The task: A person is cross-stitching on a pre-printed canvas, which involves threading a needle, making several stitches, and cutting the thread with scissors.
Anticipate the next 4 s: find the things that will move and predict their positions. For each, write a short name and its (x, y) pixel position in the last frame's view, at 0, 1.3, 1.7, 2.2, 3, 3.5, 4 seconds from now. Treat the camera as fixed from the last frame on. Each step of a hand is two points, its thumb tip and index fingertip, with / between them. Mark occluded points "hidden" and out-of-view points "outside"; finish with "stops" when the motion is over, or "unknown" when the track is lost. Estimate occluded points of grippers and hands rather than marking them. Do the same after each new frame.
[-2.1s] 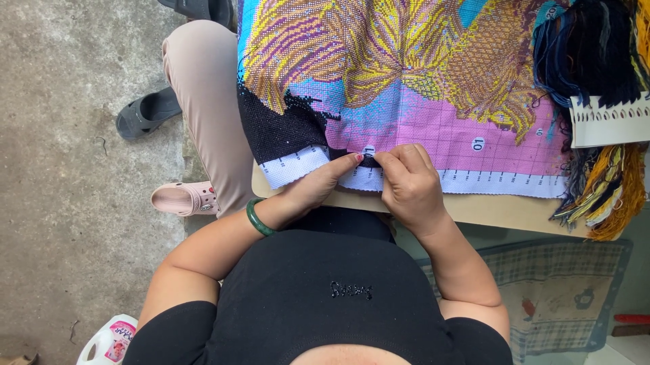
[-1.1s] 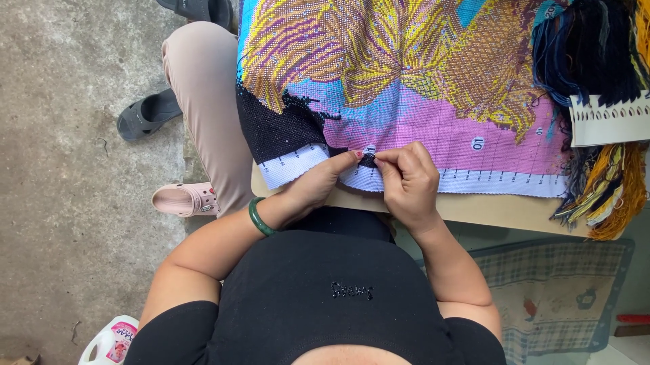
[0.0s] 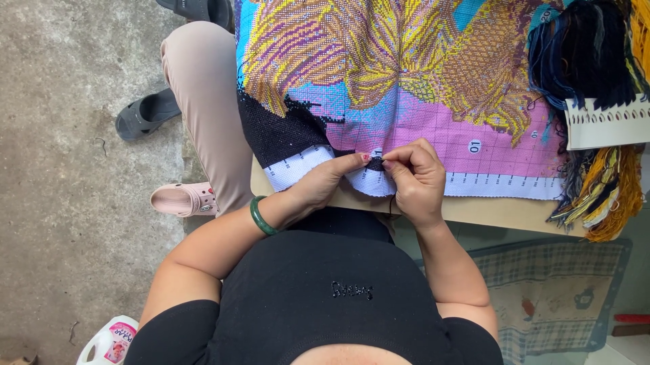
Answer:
right hand: (385, 156)/(385, 158) (381, 156)/(383, 158) (383, 154)/(384, 156) (382, 155)/(384, 157) (378, 155)/(382, 136) (345, 171)/(350, 171) (344, 163)/(344, 169)

